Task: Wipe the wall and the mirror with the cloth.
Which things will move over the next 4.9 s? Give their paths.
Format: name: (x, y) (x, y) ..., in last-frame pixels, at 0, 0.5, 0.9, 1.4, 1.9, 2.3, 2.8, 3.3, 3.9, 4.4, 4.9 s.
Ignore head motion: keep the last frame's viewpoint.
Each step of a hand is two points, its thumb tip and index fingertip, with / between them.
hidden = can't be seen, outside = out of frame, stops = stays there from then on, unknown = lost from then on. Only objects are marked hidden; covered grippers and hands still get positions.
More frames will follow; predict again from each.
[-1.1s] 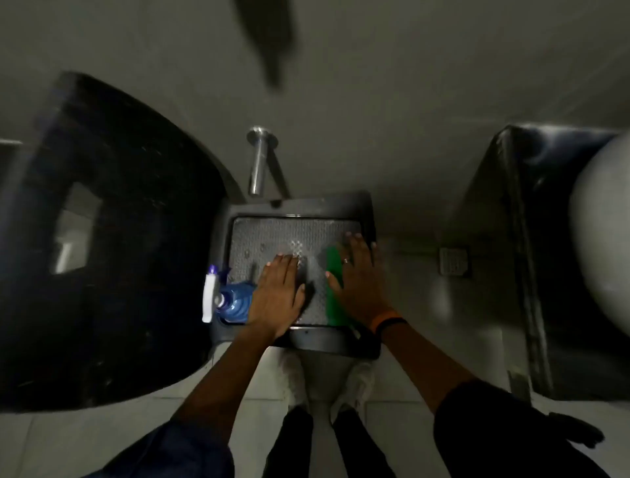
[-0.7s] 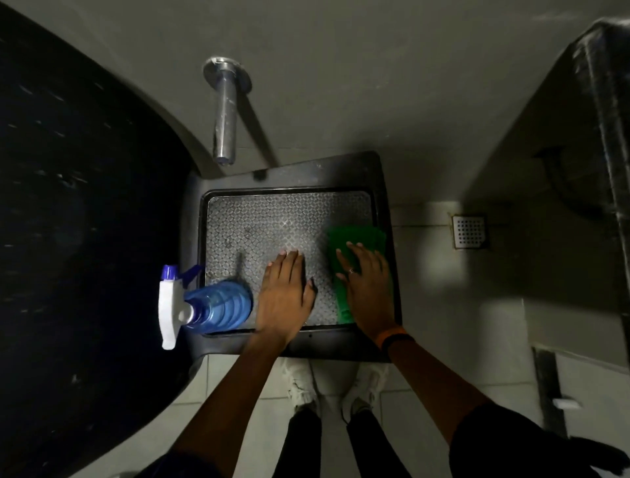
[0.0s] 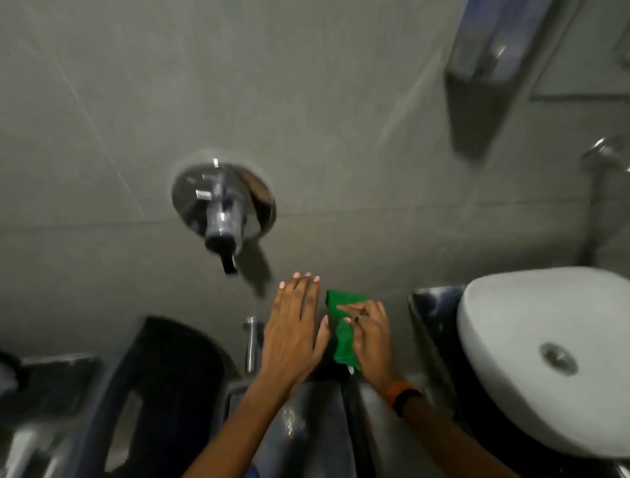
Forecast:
green cloth: (348, 325) outside hidden hidden hidden outside outside outside outside outside outside
left hand: (325, 308)/(312, 270) outside outside unknown
right hand: (352, 312)/(342, 301) outside unknown

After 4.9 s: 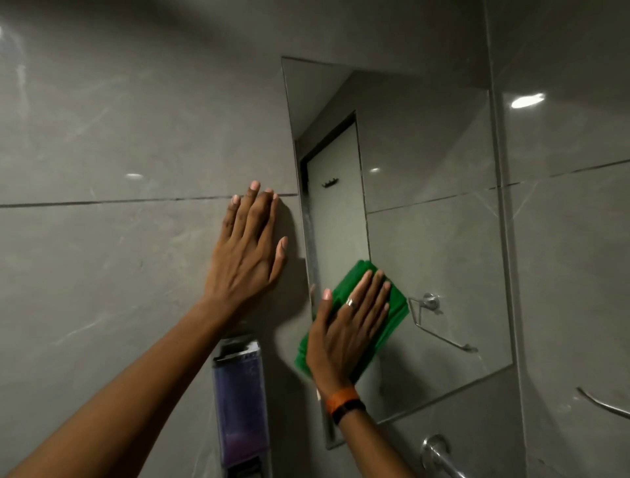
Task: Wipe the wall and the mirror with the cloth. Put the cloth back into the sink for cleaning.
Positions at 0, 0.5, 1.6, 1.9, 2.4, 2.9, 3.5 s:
green cloth: (353, 321) (327, 134) (293, 84) (233, 112) (125, 227) outside outside
left hand: (285, 234)/(267, 190) (264, 203)/(245, 160) (191, 164)/(168, 123) (130, 183)/(107, 145) outside outside unknown
right hand: (331, 291)/(373, 275) (298, 97)/(335, 77) (265, 71)/(281, 43) (198, 110)/(200, 79) (104, 207)/(109, 190) outside unknown

